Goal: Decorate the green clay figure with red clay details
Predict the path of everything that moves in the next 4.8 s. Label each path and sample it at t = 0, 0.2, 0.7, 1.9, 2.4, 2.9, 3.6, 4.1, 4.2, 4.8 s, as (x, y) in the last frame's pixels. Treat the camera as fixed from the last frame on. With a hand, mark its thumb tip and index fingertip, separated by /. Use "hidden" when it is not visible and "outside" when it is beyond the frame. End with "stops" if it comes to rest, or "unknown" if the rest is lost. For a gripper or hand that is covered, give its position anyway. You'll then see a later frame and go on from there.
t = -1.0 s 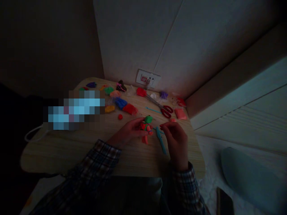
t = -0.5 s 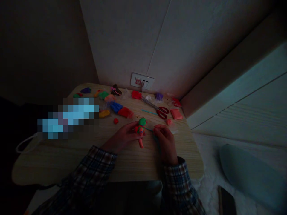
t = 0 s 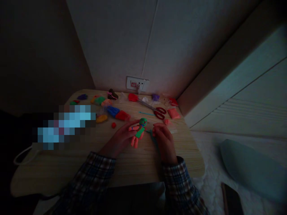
green and pink clay figure: (139, 132) (137, 131) (136, 130) (109, 125) (113, 130) (119, 141) (119, 145) (120, 146) stops
left hand: (138, 131)/(143, 122) (139, 132)/(142, 123) (141, 135)/(140, 121) (114, 128)/(112, 121) (117, 139)/(115, 124) (118, 139)/(119, 127) (118, 143)/(118, 135) (118, 142)/(120, 137) (118, 142)/(120, 138) (119, 142)/(121, 139)
right hand: (155, 128)/(154, 126) (155, 128)/(153, 126) (153, 127)/(148, 126) (137, 132)/(133, 131) (130, 136)/(128, 137) (130, 136)/(129, 138) (129, 138)/(131, 142) stops

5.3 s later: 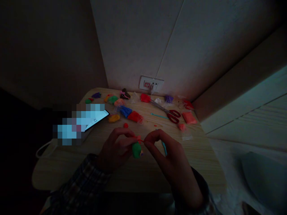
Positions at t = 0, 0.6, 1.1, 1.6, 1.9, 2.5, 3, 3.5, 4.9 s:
green and pink clay figure: (137, 148) (131, 137) (134, 138) (134, 139) (134, 140) (134, 139) (134, 141) (136, 145) (136, 144)
thin red clay strip: (142, 141) (139, 136) (140, 134) (139, 137) (140, 135) (141, 138) stops
left hand: (136, 146)/(139, 141) (138, 143)/(135, 134) (140, 143)/(137, 133) (140, 145)/(137, 132) (140, 149)/(137, 133) (137, 149)/(134, 128) (139, 151)/(139, 133) (141, 155)/(141, 139) (142, 154)/(140, 135)
right hand: (145, 142)/(145, 145) (142, 141)/(142, 135) (145, 138)/(142, 132) (142, 139)/(138, 134) (146, 136)/(143, 130) (143, 137)/(141, 139) (144, 135)/(143, 138) (144, 137)/(142, 139) (143, 137)/(142, 141)

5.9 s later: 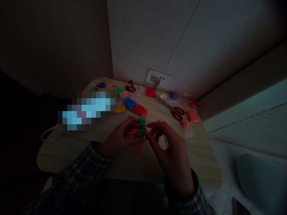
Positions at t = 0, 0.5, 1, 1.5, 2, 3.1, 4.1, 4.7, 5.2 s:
green and pink clay figure: (141, 133) (141, 132) (141, 131) (140, 131) (141, 132) (141, 130) (139, 128) (137, 127) (136, 129)
thin red clay strip: (147, 132) (147, 136) (148, 133) (147, 132) (148, 129) (146, 131) (142, 135) (138, 136) (141, 135)
left hand: (146, 142)/(143, 125) (146, 140)/(142, 124) (145, 139)/(142, 123) (144, 138)/(143, 123) (145, 139)/(143, 124) (146, 139)/(143, 122) (142, 133)/(141, 122) (142, 133)/(139, 124) (141, 130)/(139, 122)
right hand: (147, 133)/(146, 129) (145, 137)/(146, 129) (149, 135)/(148, 128) (148, 135)/(147, 128) (153, 131)/(152, 124) (147, 135)/(146, 128) (143, 141)/(144, 139) (140, 143)/(139, 142) (144, 142)/(144, 143)

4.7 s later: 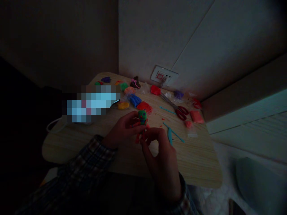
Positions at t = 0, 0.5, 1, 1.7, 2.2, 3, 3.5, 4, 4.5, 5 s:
green and pink clay figure: (142, 123) (142, 125) (141, 124) (142, 124) (141, 123) (141, 123) (141, 124) (142, 126) (144, 128) (145, 129)
thin red clay strip: (143, 133) (146, 132) (145, 132) (146, 132) (146, 131) (146, 132) (145, 131) (145, 132) (146, 132) (150, 135)
left hand: (147, 129)/(145, 121) (146, 127)/(144, 119) (146, 127)/(144, 118) (146, 126)/(145, 116) (144, 124)/(144, 115) (144, 125)/(145, 116) (142, 124)/(144, 114) (141, 126)/(146, 114) (142, 130)/(146, 116) (143, 131)/(148, 118)
right hand: (144, 139)/(144, 138) (149, 139)/(150, 139) (148, 140)/(145, 141) (150, 139)/(146, 140) (153, 139)/(149, 139) (151, 141)/(153, 141) (151, 140)/(154, 138) (153, 137)/(156, 136) stops

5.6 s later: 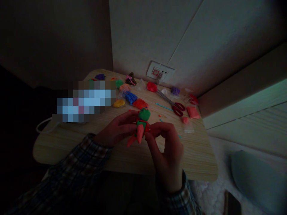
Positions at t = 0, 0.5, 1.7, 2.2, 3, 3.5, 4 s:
green and pink clay figure: (141, 127) (141, 126) (140, 121) (137, 116) (131, 109) (132, 111) (129, 109)
red-handled scissors: (173, 105) (173, 105) (173, 105) (172, 104) (158, 107) (166, 109) (175, 112)
left hand: (139, 128)/(144, 116) (137, 125)/(144, 115) (137, 121)/(142, 113) (137, 116)/(140, 110) (132, 109)/(133, 106) (134, 111)/(134, 107) (129, 109)/(131, 105)
right hand: (147, 132)/(150, 133) (151, 134)/(152, 135) (179, 118)/(179, 117) (176, 109)/(176, 108) (159, 112)/(161, 116) (166, 116)/(168, 118) (177, 117)/(181, 118)

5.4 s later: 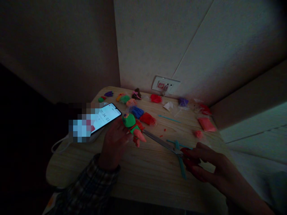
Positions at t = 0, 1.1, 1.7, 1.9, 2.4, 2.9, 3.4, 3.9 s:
green and pink clay figure: (134, 128) (135, 129) (135, 129) (138, 133) (144, 139) (145, 141) stops
red-handled scissors: (178, 153) (179, 154) (178, 148) (169, 152) (157, 155) stops
left hand: (134, 134)/(132, 121) (135, 135)/(130, 119) (136, 132)/(136, 122) (136, 133)/(140, 124) (142, 139)/(146, 126) (145, 142)/(145, 128) (145, 143)/(146, 129) (144, 143)/(147, 130)
right hand: (186, 163)/(180, 155) (188, 166)/(183, 158) (183, 157)/(181, 152) (177, 155)/(174, 150) (163, 148)/(162, 147) (157, 146)/(152, 149) (159, 147)/(154, 149) (167, 143)/(165, 148)

